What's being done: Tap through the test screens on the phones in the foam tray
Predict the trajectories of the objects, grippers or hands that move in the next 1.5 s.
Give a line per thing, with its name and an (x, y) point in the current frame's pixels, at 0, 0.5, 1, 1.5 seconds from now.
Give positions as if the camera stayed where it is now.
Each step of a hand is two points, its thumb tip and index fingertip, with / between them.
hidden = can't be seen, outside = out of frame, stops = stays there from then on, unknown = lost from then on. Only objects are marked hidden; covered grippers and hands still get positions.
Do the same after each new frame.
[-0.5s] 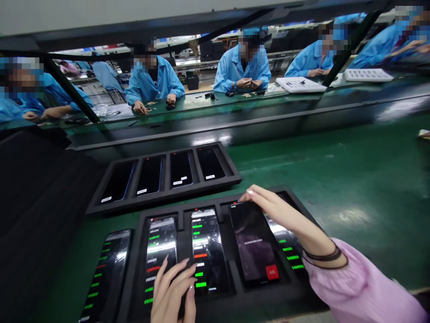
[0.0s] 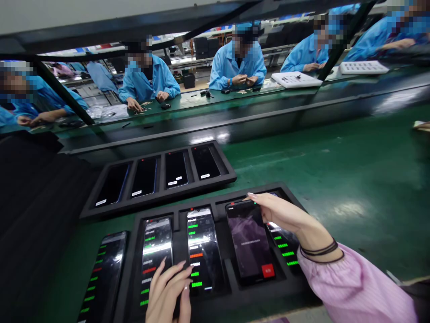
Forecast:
black smartphone with dark test screen and red button: (251, 240) (251, 240) (251, 240) (231, 229)
left hand: (183, 283)/(194, 284) (184, 281)/(195, 283) (195, 269)/(204, 263) (227, 226)/(228, 234)
right hand: (247, 194)/(251, 209) (246, 195)/(243, 210) (250, 196)/(250, 211) (238, 259)/(249, 205)

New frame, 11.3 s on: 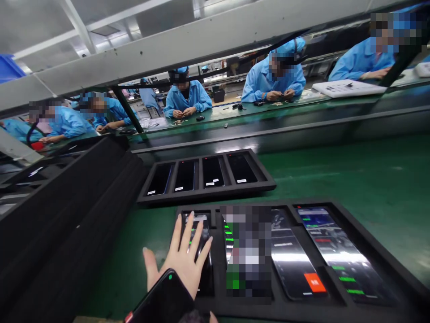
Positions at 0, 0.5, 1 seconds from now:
left hand: (154, 242)/(178, 222) (154, 252)/(179, 220) (145, 245)/(176, 220)

